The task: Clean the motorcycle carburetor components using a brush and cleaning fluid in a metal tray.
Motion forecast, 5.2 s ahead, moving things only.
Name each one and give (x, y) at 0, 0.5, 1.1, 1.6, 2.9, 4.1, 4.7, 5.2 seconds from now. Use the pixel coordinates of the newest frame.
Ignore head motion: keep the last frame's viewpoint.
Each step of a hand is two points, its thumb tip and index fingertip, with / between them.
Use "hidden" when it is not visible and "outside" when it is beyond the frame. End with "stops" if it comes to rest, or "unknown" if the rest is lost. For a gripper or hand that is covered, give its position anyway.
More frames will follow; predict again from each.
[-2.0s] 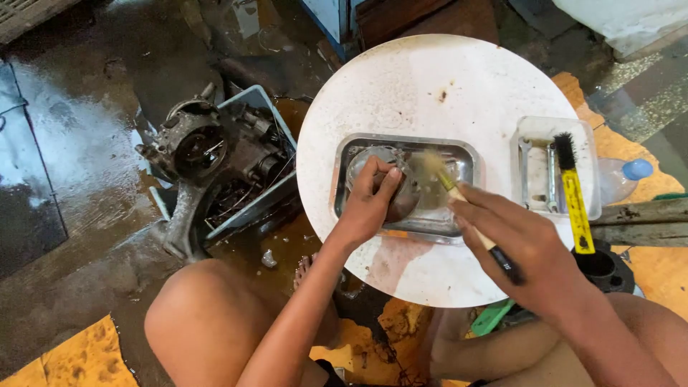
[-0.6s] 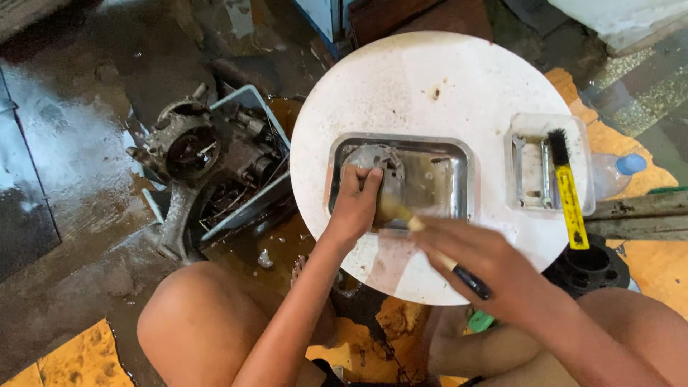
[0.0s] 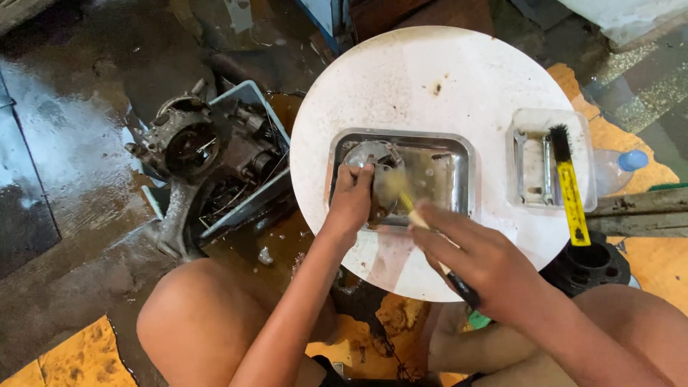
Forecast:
wooden paintbrush with black-tipped handle: (429, 235) (439, 259) (472, 252) (447, 263) (447, 260) (571, 156) (492, 164) (491, 164)
rounded grey metal carburetor part: (380, 193) (388, 192) (388, 193) (386, 192) (382, 201) (410, 160) (408, 149) (403, 149)
left hand: (365, 164)/(364, 181) (385, 167)/(385, 179) (388, 168)/(381, 186) (389, 169)/(381, 178) (394, 169)/(404, 178) (419, 99)/(443, 140) (405, 92)/(413, 118) (400, 100)/(418, 121)
right hand: (458, 255)/(417, 235) (438, 273)/(408, 251) (462, 261)/(440, 253) (443, 283)/(428, 273) (447, 276)/(416, 259) (526, 122)/(510, 109) (483, 125)/(459, 136) (450, 153)/(433, 161)

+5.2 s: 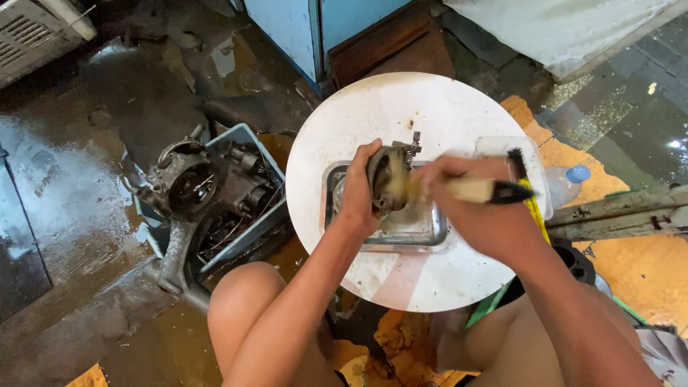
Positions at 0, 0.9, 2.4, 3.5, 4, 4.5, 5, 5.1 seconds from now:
wooden paintbrush with black-tipped handle: (460, 189) (433, 217) (455, 183) (466, 202) (468, 187) (436, 234) (439, 229) (439, 243)
rounded grey metal carburetor part: (388, 180) (372, 179) (374, 189) (381, 174) (385, 186) (384, 198) (380, 206) (381, 205)
left hand: (382, 140)/(399, 155) (358, 140)/(384, 158) (360, 150)/(377, 163) (353, 142)/(403, 155) (385, 153)/(396, 166) (386, 161)/(389, 171) (377, 165)/(385, 176) (378, 167)/(385, 176)
right hand: (427, 182)/(414, 189) (399, 217)/(392, 230) (429, 172)/(418, 160) (426, 199)/(410, 197) (438, 179)/(427, 160) (409, 232)/(384, 220) (411, 231)/(395, 222) (412, 235)/(396, 227)

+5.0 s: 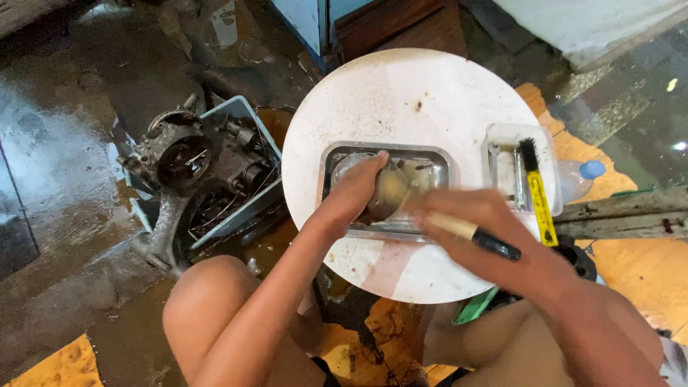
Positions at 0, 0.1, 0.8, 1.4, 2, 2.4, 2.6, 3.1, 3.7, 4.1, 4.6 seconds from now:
wooden paintbrush with black-tipped handle: (448, 223) (447, 237) (461, 210) (431, 236) (443, 218) (454, 218) (450, 240) (467, 216) (441, 240) (451, 214) (443, 214)
rounded grey metal carburetor part: (384, 193) (385, 192) (382, 201) (371, 200) (370, 199) (370, 197) (367, 201) (374, 203) (369, 202) (377, 206) (372, 201)
left hand: (383, 150)/(390, 162) (384, 151)/(390, 161) (395, 167)/(377, 181) (374, 156)/(358, 179) (381, 158)/(363, 176) (380, 147)/(357, 180) (379, 153)/(363, 188) (389, 159)/(370, 199) (385, 156)/(358, 189) stops
right hand: (418, 223)/(401, 213) (418, 227)/(402, 217) (436, 205)/(417, 194) (406, 235)/(389, 236) (426, 233)/(399, 220) (419, 225)/(404, 220) (409, 234)/(392, 234) (431, 211)/(414, 213) (410, 243)/(389, 242) (430, 211)/(408, 198) (419, 212)/(401, 198)

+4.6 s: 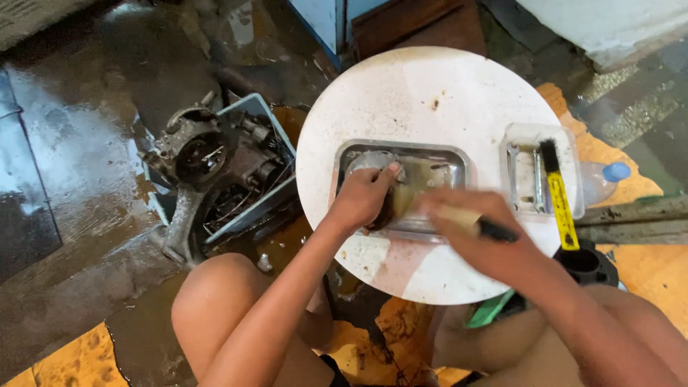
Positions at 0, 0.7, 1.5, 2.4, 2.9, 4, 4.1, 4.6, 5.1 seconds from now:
wooden paintbrush with black-tipped handle: (454, 216) (453, 223) (450, 223) (451, 224) (435, 254) (444, 249) (450, 235) (498, 199) (485, 200)
rounded grey metal carburetor part: (382, 202) (387, 204) (382, 202) (386, 202) (384, 207) (392, 207) (395, 209) (385, 213) (381, 214)
left hand: (395, 163)/(369, 189) (397, 173)/(387, 201) (394, 169)/(384, 195) (396, 167)/(387, 194) (386, 168)/(379, 202) (405, 169)/(380, 198) (412, 174)/(386, 197) (400, 166)/(413, 192) (394, 168)/(404, 174)
right hand: (429, 214)/(412, 200) (419, 222)/(408, 226) (413, 215)/(403, 215) (422, 215)/(408, 217) (403, 246)/(377, 252) (411, 250)/(394, 254) (428, 240)/(402, 228) (452, 188)/(440, 191) (443, 196)/(428, 195)

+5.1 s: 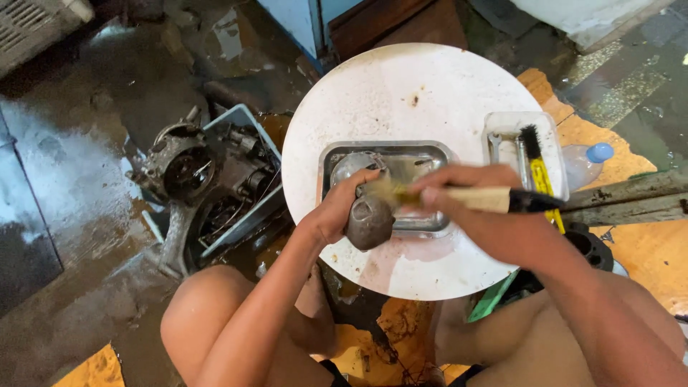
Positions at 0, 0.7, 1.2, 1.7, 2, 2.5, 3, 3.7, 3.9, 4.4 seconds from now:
wooden paintbrush with black-tipped handle: (464, 198) (444, 179) (407, 202) (416, 187) (495, 162) (443, 208) (449, 202) (431, 236) (434, 228) (445, 207)
rounded grey metal carburetor part: (370, 216) (379, 207) (376, 206) (372, 204) (369, 200) (369, 195) (364, 198) (361, 196) (364, 195) (363, 191)
left hand: (378, 170)/(390, 175) (388, 162)/(396, 176) (363, 150)/(388, 171) (369, 159)/(383, 179) (362, 156)/(379, 173) (360, 153)/(378, 165) (354, 153)/(373, 170) (344, 152)/(374, 172) (347, 153)/(368, 168) (347, 151)/(358, 171)
right hand: (423, 197)/(409, 196) (431, 170)/(424, 196) (360, 209)/(388, 187) (400, 170)/(394, 193) (495, 140)/(462, 157) (419, 202)/(404, 209) (424, 194)/(411, 204) (401, 230)/(397, 252) (411, 233)/(400, 237) (419, 194)/(407, 208)

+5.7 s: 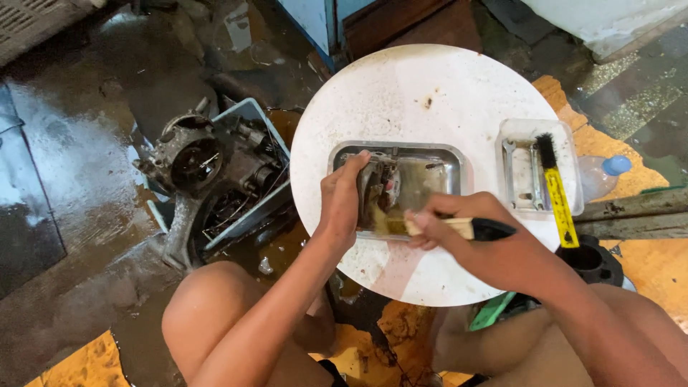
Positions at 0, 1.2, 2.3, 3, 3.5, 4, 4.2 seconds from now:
wooden paintbrush with black-tipped handle: (443, 227) (482, 191) (474, 209) (485, 193) (465, 213) (461, 225) (474, 208)
left hand: (367, 155)/(371, 176) (372, 154)/(389, 169) (372, 154)/(382, 172) (370, 152)/(387, 165) (370, 150)/(390, 167) (373, 155)/(383, 170) (370, 154)/(381, 170)
right hand: (416, 217)/(415, 244) (463, 173)/(448, 183) (447, 204)/(438, 226) (472, 177)/(450, 183) (443, 205)/(426, 225) (425, 219)/(418, 235) (444, 204)/(432, 215)

